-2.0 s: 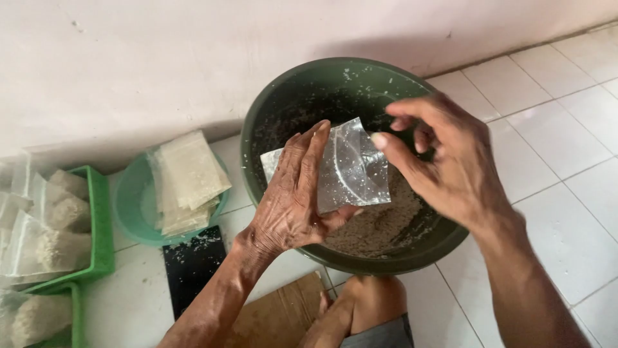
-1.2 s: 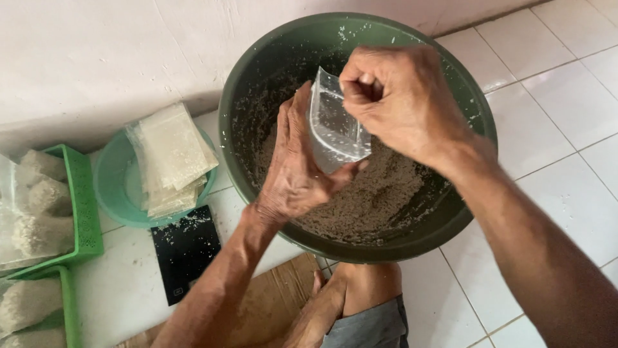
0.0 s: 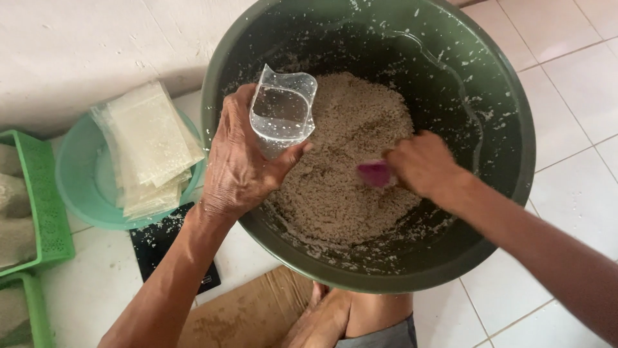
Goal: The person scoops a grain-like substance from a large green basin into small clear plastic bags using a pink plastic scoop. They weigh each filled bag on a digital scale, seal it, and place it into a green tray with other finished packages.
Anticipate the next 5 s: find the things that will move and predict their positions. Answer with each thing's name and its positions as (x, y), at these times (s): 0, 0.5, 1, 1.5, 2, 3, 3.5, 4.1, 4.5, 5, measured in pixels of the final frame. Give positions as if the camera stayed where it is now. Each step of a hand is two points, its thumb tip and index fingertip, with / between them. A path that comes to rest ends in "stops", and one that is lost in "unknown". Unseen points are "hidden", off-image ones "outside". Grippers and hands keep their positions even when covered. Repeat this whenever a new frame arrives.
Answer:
clear plastic zip bag: (282, 116) (288, 117) (291, 118) (309, 134) (295, 129) (281, 115) (286, 113) (294, 118) stops
pink plastic scoop: (377, 174) (358, 216) (355, 186) (383, 103) (298, 122) (365, 84) (344, 132) (370, 95) (333, 87) (294, 114)
left hand: (310, 148)/(256, 87) (310, 146)/(259, 88) (316, 160)/(258, 82) (323, 177)/(282, 97) (313, 168)/(275, 100) (301, 147)/(264, 97) (302, 145)/(264, 94) (308, 155)/(263, 92) (311, 156)/(265, 95) (308, 154)/(267, 103)
right hand: (391, 178)/(397, 173) (366, 209)/(373, 218) (384, 177)/(386, 185) (461, 90)/(450, 90) (339, 130)/(331, 108) (405, 97)/(398, 85) (347, 133)/(346, 132) (424, 96)/(412, 93) (418, 77)/(400, 74) (355, 146)/(340, 107)

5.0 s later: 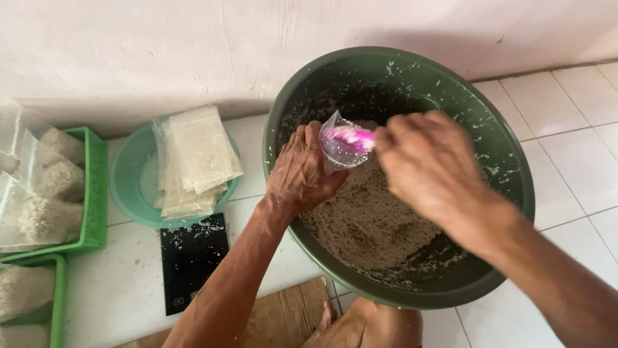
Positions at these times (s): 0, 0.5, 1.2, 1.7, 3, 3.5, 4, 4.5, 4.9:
clear plastic zip bag: (340, 147) (343, 142) (342, 142) (343, 141) (342, 148) (340, 155) (346, 137) (349, 129) (350, 126)
pink plastic scoop: (351, 139) (408, 118) (356, 179) (364, 174) (372, 125) (332, 116) (314, 66) (316, 26) (307, 38)
left hand: (350, 174)/(322, 131) (348, 170)/(327, 132) (349, 169)/(324, 127) (350, 170)/(323, 128) (348, 172)/(324, 136) (360, 167)/(331, 132) (375, 184)/(329, 106) (367, 191)/(331, 110) (364, 178)/(338, 121)
right hand: (393, 172)/(385, 140) (462, 140)/(452, 127) (364, 186)/(363, 181) (376, 172)/(377, 172) (419, 133)/(420, 136) (361, 166)/(368, 153) (370, 118)/(371, 127) (368, 94)/(405, 114) (367, 102)/(383, 113)

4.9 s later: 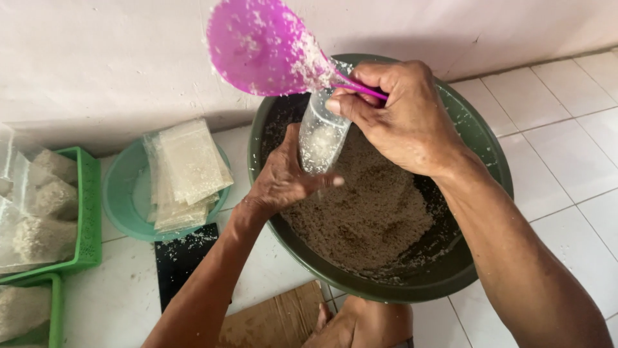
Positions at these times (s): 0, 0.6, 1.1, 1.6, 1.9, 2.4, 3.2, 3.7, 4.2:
clear plastic zip bag: (323, 130) (314, 111) (324, 120) (332, 123) (334, 126) (332, 135) (329, 133) (327, 125) (329, 122)
pink plastic scoop: (272, 50) (382, 95) (335, 179) (329, 191) (371, 164) (402, 96) (371, 104) (406, 116) (340, 189)
left hand: (342, 179)/(315, 127) (329, 159)/(293, 106) (333, 160)/(301, 118) (336, 161)/(305, 113) (335, 162)/(305, 114) (334, 171)/(308, 120) (333, 167)/(305, 136) (330, 164)/(299, 129) (332, 161)/(301, 133)
right hand: (334, 106)/(350, 116) (414, 126)/(409, 118) (357, 172)/(355, 171) (334, 194)/(336, 196) (397, 170)/(398, 173) (463, 93)/(458, 93) (420, 100)/(416, 85) (448, 125)/(442, 120) (358, 183)/(371, 183)

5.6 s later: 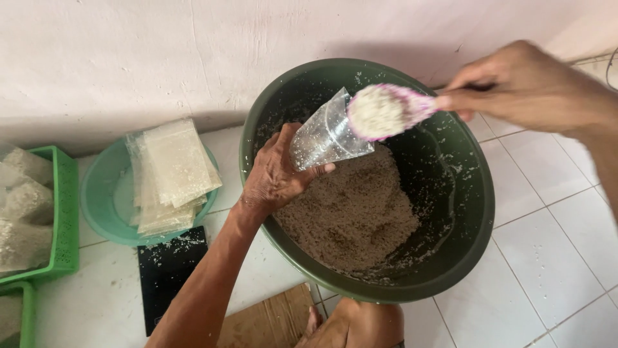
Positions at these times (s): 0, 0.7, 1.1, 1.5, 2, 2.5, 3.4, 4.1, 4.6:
clear plastic zip bag: (328, 135) (323, 130) (314, 115) (321, 117) (324, 121) (329, 129) (327, 129) (316, 114) (321, 116)
pink plastic scoop: (388, 110) (367, 93) (389, 131) (339, 194) (332, 213) (405, 129) (346, 115) (378, 138) (332, 209)
left hand: (332, 170)/(302, 127) (328, 159)/(292, 149) (318, 148)/(297, 131) (322, 151)/(297, 139) (325, 155)/(295, 140) (329, 161)/(304, 126) (328, 162)/(296, 142) (317, 150)/(296, 133) (322, 152)/(293, 140)
right hand: (441, 106)/(440, 105) (422, 95)/(421, 86) (426, 145)/(420, 140) (362, 187)/(369, 190) (340, 207)/(344, 208) (455, 130)/(449, 134) (379, 105)/(407, 125) (415, 149)/(407, 149) (348, 207)/(350, 211)

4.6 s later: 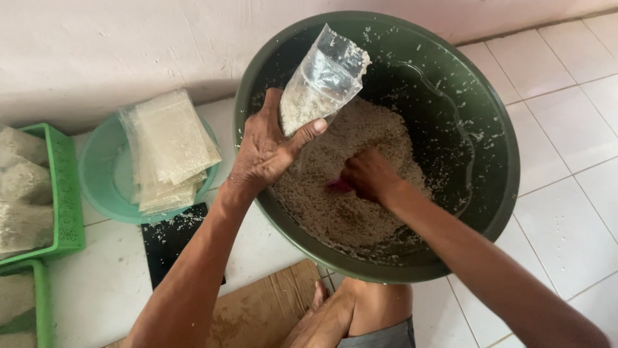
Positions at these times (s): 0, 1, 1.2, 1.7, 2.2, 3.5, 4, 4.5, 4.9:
clear plastic zip bag: (322, 82) (322, 89) (330, 122) (354, 150) (347, 160) (364, 179) (374, 186) (381, 179) (369, 204)
left hand: (323, 125)/(292, 112) (330, 133)/(299, 98) (339, 146)/(289, 87) (348, 189)/(332, 129) (325, 177)/(316, 145) (392, 216)/(368, 166) (379, 221)/(375, 170) (344, 179)/(324, 146) (350, 214)/(336, 149)
right hand: (356, 183)/(358, 187) (340, 95)/(357, 97) (341, 112)/(351, 119) (351, 151)/(365, 162) (353, 157)/(362, 166) (393, 151)/(382, 140) (415, 162)/(414, 158) (412, 167)/(411, 171) (386, 196)/(391, 198)

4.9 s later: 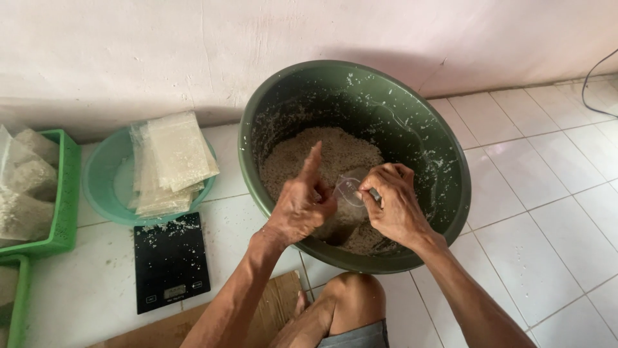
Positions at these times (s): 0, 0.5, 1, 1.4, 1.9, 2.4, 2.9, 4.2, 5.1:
clear plastic zip bag: (348, 201) (353, 189) (369, 187) (370, 176) (385, 147) (296, 146) (195, 211) (159, 242) (181, 236)
left hand: (331, 200)/(322, 148) (339, 199)/(329, 158) (357, 206)/(347, 156) (367, 215)/(339, 155) (373, 200)/(341, 164) (301, 206)/(239, 163) (189, 269)/(155, 214) (155, 267)/(138, 238) (67, 294)/(55, 300)
right hand: (362, 195)/(365, 196) (366, 182)/(366, 185) (382, 164)/(379, 166) (396, 153)/(390, 154) (408, 101)/(410, 97) (276, 125)/(278, 127) (150, 199)/(156, 214) (144, 250)/(138, 247) (250, 273)/(254, 270)

